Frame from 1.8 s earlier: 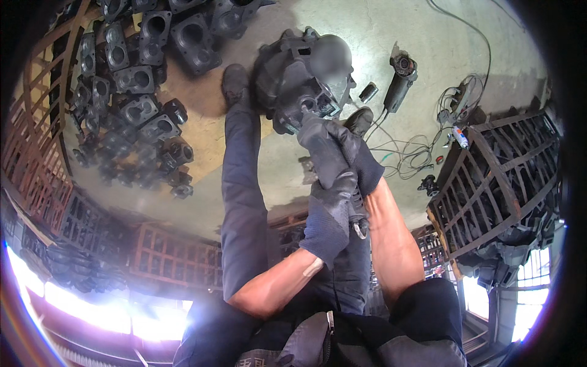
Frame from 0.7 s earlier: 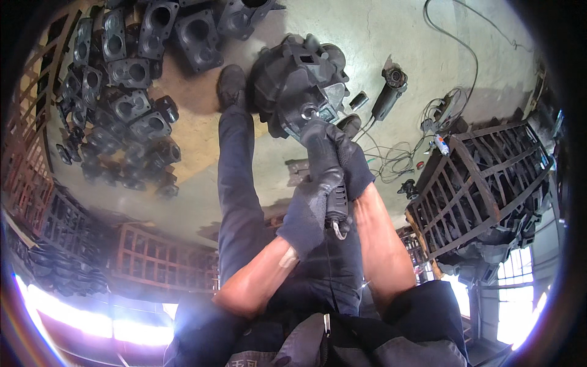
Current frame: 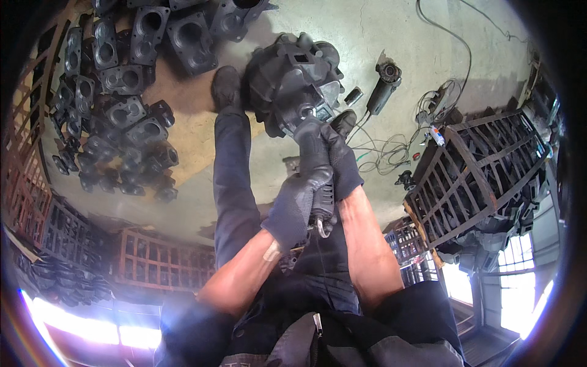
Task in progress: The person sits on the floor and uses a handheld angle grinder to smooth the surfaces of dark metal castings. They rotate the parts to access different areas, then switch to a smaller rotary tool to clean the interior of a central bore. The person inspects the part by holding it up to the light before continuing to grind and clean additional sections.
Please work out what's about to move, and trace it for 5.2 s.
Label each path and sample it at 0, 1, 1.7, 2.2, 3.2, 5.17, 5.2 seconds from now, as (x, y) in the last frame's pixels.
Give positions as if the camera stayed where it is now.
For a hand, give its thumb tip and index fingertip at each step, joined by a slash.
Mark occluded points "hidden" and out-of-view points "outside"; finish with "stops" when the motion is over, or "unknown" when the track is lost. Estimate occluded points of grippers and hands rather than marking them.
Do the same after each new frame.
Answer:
dark metal flanged casting: (305, 101) (305, 101) (302, 109) (320, 117) (308, 111) (316, 105) (316, 105)
straight die grinder: (316, 165) (425, 184) (383, 118) (379, 134) (370, 137) stops
short metal cylinder plug: (353, 95) (353, 95) (353, 95) (353, 95) (382, 105) hidden hidden
left hand: (322, 171)/(324, 183) (408, 200)/(399, 180) (282, 117)/(283, 108) (321, 131)/(299, 118) (296, 116)/(288, 105) (296, 109)/(290, 99) (296, 109)/(290, 99)
right hand: (323, 129)/(311, 130) (430, 158)/(417, 148) (388, 105)/(390, 105) (386, 106)/(389, 103) (386, 98)/(390, 89) (313, 131)/(322, 133) (314, 130)/(322, 132)

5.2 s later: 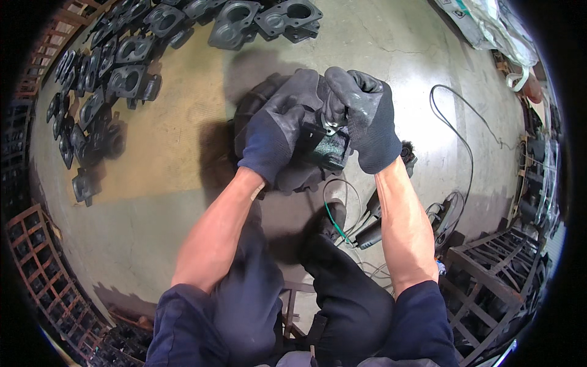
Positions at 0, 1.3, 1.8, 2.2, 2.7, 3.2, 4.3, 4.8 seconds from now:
dark metal flanged casting: (317, 142) (312, 153) (312, 153) (316, 150) (312, 150) (321, 157) (307, 136) (303, 117)
left hand: (296, 112)/(292, 104) (297, 116)/(294, 107) (297, 116)/(294, 110) (300, 117)/(296, 107) (302, 117)/(302, 110) (322, 135)/(318, 107) (325, 140)/(332, 110) (335, 144)/(342, 112)
right hand: (328, 75)/(336, 102) (327, 89)/(335, 113) (322, 95)/(342, 119) (332, 82)/(345, 108) (342, 93)/(343, 108) (395, 136)/(390, 153) (358, 155)/(352, 157) (340, 160)/(340, 155)

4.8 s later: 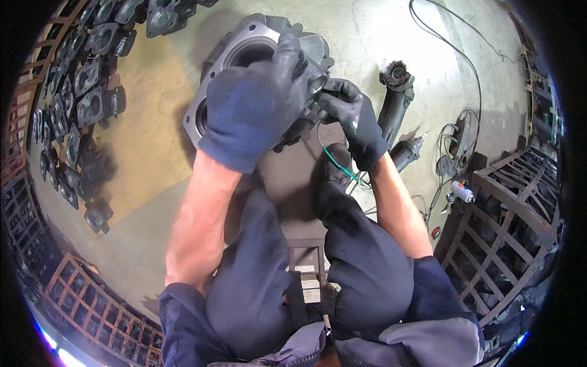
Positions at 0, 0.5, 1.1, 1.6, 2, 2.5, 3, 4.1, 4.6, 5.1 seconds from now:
dark metal flanged casting: (266, 64) (264, 92) (258, 81) (252, 70) (260, 68) stops
straight die grinder: (404, 154) (404, 154) (404, 154) (404, 154) (404, 154) (420, 167) (394, 152) (388, 124) stops
left hand: (298, 80)/(293, 43) (289, 50)/(292, 38) (305, 26)/(305, 19) (214, 78)/(213, 55) (360, 176)/(357, 168) (411, 186)/(400, 171) (428, 189)/(430, 171) (426, 155)/(432, 141) (424, 152)/(431, 140) (423, 147)/(430, 136)
right hand: (319, 97)/(318, 92) (296, 115)/(293, 104) (319, 108)/(311, 102) (395, 146)/(395, 143) (395, 165)/(401, 167) (415, 165)/(413, 156) (404, 144)/(391, 142) (378, 112)/(366, 109) (369, 115)/(352, 101) (366, 119)/(350, 99)

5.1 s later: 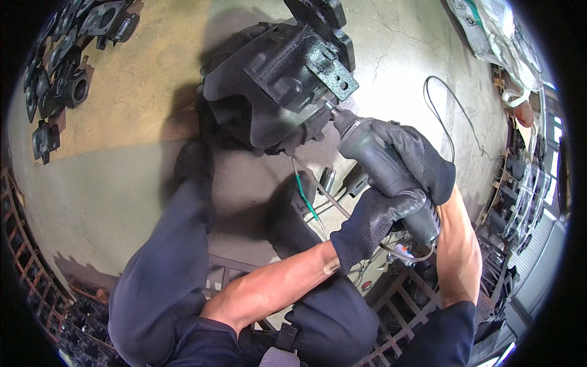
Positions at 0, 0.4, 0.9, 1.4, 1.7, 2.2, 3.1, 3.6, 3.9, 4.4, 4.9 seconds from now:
dark metal flanged casting: (303, 66) (303, 66) (303, 66) (303, 66) (303, 66) (303, 66) (285, 26) (291, 66) (294, 87) (308, 88) (306, 94)
straight die grinder: (385, 170) (386, 167) (385, 165) (376, 169) (375, 172) (386, 222) (355, 216) stops
short metal cylinder plug: (327, 181) (327, 181) (327, 181) (327, 181) (327, 181) (327, 181) (327, 181) (328, 177) (339, 180) (397, 100) (349, 66)
left hand: (415, 199)/(419, 193) (416, 201)/(421, 195) (416, 198)/(420, 190) (411, 199)/(414, 193) (409, 205)/(412, 200) (388, 254)/(377, 245) (349, 77)/(332, 54) (302, 38)/(288, 45) (301, 40)/(288, 51) (302, 39)/(289, 47) (306, 41)/(293, 43)
right hand: (378, 156)/(367, 133) (385, 149)/(371, 135) (388, 151)/(374, 124) (381, 153)/(369, 126) (380, 146)/(365, 139) (406, 216)/(391, 207) (347, 199)/(353, 198) (318, 177)/(323, 180) (335, 179)/(334, 182) (398, 108)/(389, 105) (357, 72)/(360, 52)

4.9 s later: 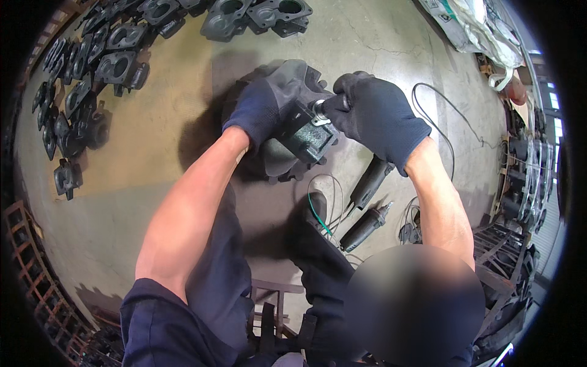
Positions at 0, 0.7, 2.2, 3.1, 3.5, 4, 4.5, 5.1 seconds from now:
short metal cylinder plug: (328, 106) (324, 106) (325, 92) (378, 56) (336, 102) (329, 102) (336, 93) hidden
left hand: (296, 86)/(286, 87) (294, 86)/(285, 89) (294, 91)/(288, 90) (293, 87)/(291, 84) (289, 89)/(289, 86) (288, 93)/(284, 94) (293, 91)/(289, 87) (282, 91)/(283, 89)
right hand: (337, 108)/(337, 90) (348, 59)/(322, 73) (338, 57)/(340, 92) (425, 41)/(385, 25) (366, 65)/(351, 78) (333, 68)/(332, 95) (359, 58)/(352, 87) (356, 159)/(350, 170)

